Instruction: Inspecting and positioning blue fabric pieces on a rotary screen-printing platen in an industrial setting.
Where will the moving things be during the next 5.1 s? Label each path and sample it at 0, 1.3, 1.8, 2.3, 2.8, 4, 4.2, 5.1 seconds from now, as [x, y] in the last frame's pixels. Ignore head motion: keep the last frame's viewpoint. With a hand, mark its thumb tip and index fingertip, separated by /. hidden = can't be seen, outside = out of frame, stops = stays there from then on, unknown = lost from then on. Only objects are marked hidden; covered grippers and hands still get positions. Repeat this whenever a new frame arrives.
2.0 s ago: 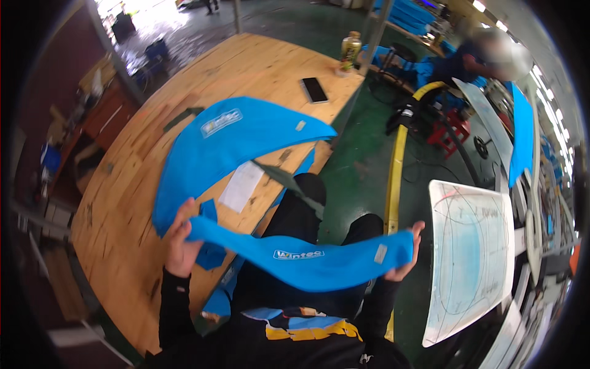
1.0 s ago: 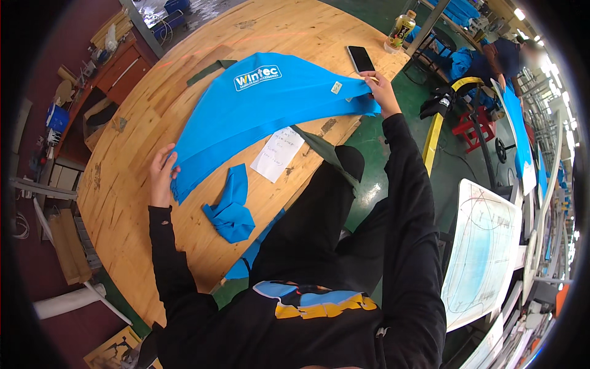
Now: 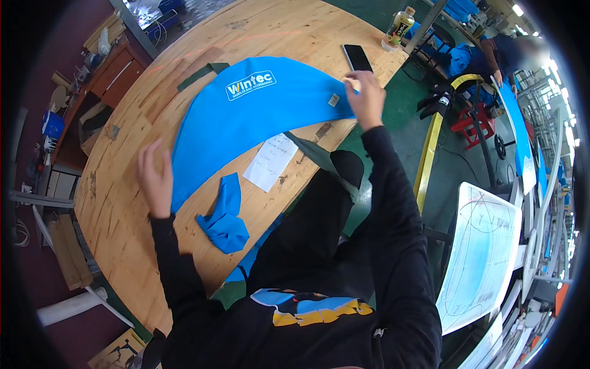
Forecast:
blue Wintec fabric panel: [258, 101] [253, 114] [254, 107] [250, 102] stops
blue Wintec fabric panel: outside outside outside outside outside [493, 278] [476, 281] [201, 65]
left hand: [165, 153]/[160, 143] [219, 93]/[221, 82] [226, 97]/[227, 79] [225, 92]/[226, 77] [450, 170]/[460, 161] [488, 275]/[481, 273] [478, 262]/[475, 255] [105, 149]/[117, 138]
right hand: [343, 82]/[345, 78] [244, 71]/[242, 57] [292, 82]/[302, 69] [387, 152]/[398, 140] [447, 301]/[454, 301] [486, 279]/[491, 275] [478, 267]/[488, 259] [403, 31]/[401, 19]

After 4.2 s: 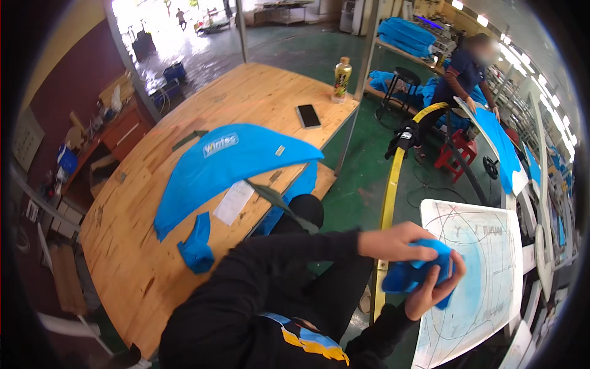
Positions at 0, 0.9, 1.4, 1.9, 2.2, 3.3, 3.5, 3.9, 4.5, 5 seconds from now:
blue Wintec fabric panel: [419, 272] [194, 118] [227, 156] [222, 158] [218, 159] [226, 157] stops
left hand: [428, 257]/[430, 254] [119, 174]/[128, 169] [162, 201]/[164, 205] [161, 215]/[162, 223] [162, 216]/[165, 224] [295, 246]/[275, 225] [316, 263]/[313, 253] [319, 291]/[331, 289] [312, 304]/[324, 306] [322, 303]/[326, 303]
right hand: [438, 266]/[452, 256] [317, 78]/[317, 69] [315, 131]/[316, 128] [293, 137]/[295, 129] [206, 164]/[206, 149] [262, 189]/[266, 169] [296, 191]/[303, 176] [296, 207]/[300, 200] [270, 222]/[274, 227] [285, 220]/[289, 222]

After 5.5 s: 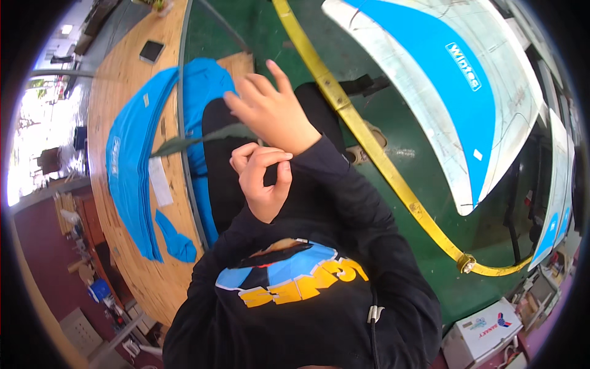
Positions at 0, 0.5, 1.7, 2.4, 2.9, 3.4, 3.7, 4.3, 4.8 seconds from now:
blue Wintec fabric panel: [449, 74] [463, 73] [459, 81] [175, 243] [82, 216] [122, 170] [124, 164] [126, 170] [126, 162]
small crumpled blue cloth: [177, 242] [177, 242] [177, 242] [177, 242] [177, 242] [177, 242] [177, 242] [177, 242] [170, 225]
left hand: [288, 163]/[291, 161] [348, 10]/outside [438, 111]/[436, 106] [172, 272]/[180, 256] [104, 289]/[103, 284] [135, 247]/[140, 244] [137, 248]/[144, 247] [146, 250]/[148, 256] [220, 134]/[212, 122]
right hand: [243, 109]/[236, 99] [466, 160]/[470, 155] [451, 87]/[464, 80] [263, 133]/[262, 96] [73, 56]/[72, 48] [156, 60]/[154, 58] [162, 56]/[161, 54] [165, 69]/[162, 65] [186, 202]/[176, 196]

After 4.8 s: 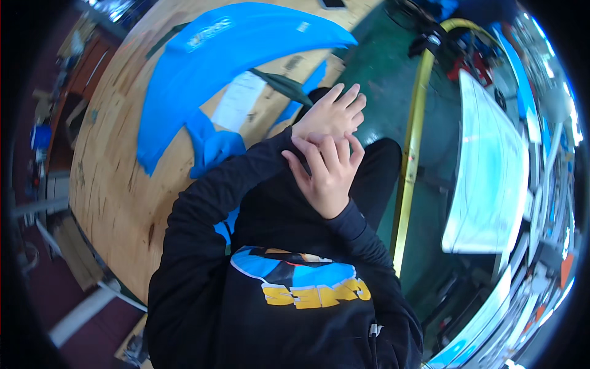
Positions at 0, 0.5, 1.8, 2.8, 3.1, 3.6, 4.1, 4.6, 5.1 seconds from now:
blue Wintec fabric panel: [487, 358] [487, 358] [487, 358] [495, 221] [497, 221] [502, 235] [468, 205] [178, 178] [134, 12]
small crumpled blue cloth: [214, 148] [225, 140] stops
left hand: [349, 126]/[353, 113] [420, 165]/[426, 161] [391, 177]/[391, 182] [466, 132]/[469, 126] [479, 172]/[480, 163] [464, 230]/[461, 221] [345, 171]/[353, 149] [92, 168]/[104, 178] [92, 136]/[95, 130]
right hand: [293, 154]/[298, 141] [337, 188]/[343, 187] [382, 205]/[397, 209] [445, 285]/[447, 287] [458, 265]/[457, 268] [475, 233]/[472, 240] [434, 192]/[446, 194] [466, 89]/[464, 76] outside

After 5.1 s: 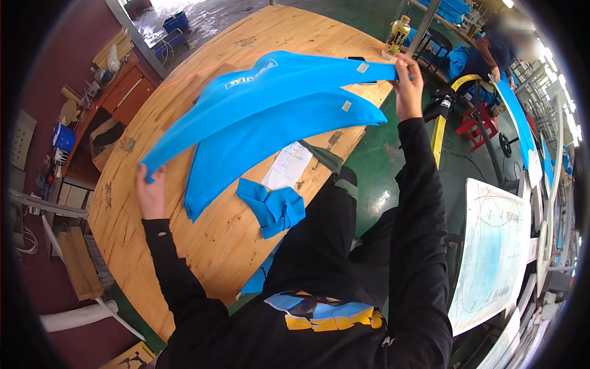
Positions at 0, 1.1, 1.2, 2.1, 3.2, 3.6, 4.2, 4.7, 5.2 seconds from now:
blue Wintec fabric panel: [258, 92] [268, 92] [268, 84] [282, 114] [275, 112] stops
blue Wintec fabric panel: outside outside outside outside outside [483, 260] [497, 271] [460, 254] [359, 257]
left hand: [138, 168]/[141, 164] [111, 152]/[111, 139] [108, 153]/[107, 139] [184, 187]/[183, 183] [475, 193]/[481, 184] [476, 196]/[477, 191] [491, 270]/[490, 265] [470, 249]/[467, 245] [207, 200]/[213, 187]
right hand: [400, 62]/[398, 56] [416, 42]/[414, 38] [418, 38]/[416, 33] [389, 111]/[390, 108] [467, 330]/[471, 327] [449, 328]/[452, 330] [489, 281]/[489, 290] [467, 254]/[473, 257] [470, 211]/[467, 197]

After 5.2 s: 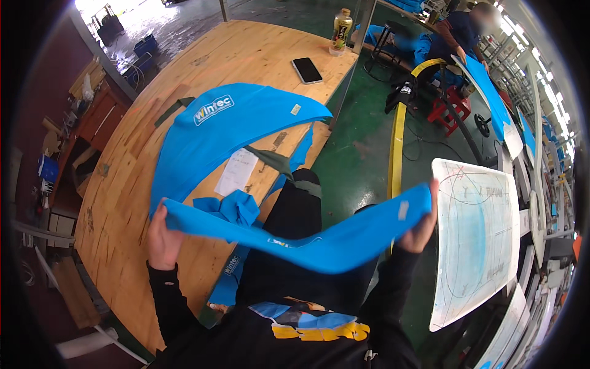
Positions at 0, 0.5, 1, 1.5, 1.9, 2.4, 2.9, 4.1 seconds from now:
blue Wintec fabric panel: [304, 249] [205, 96] [213, 128] [205, 160] [185, 86] [214, 125] [218, 126] [257, 123]
left hand: [164, 208]/[170, 197] [109, 182]/[113, 172] [155, 201]/[155, 199] [95, 202]/[94, 187] [90, 164]/[90, 153] [149, 199]/[151, 196] [152, 203]/[151, 200] [443, 182]/[448, 171]
right hand: [432, 189]/[428, 175] [346, 51]/[345, 43] [321, 100]/[323, 97] [361, 59]/[359, 53] [339, 30]/[338, 26] [326, 97]/[326, 95] [326, 105]/[329, 103] [449, 314]/[451, 317]

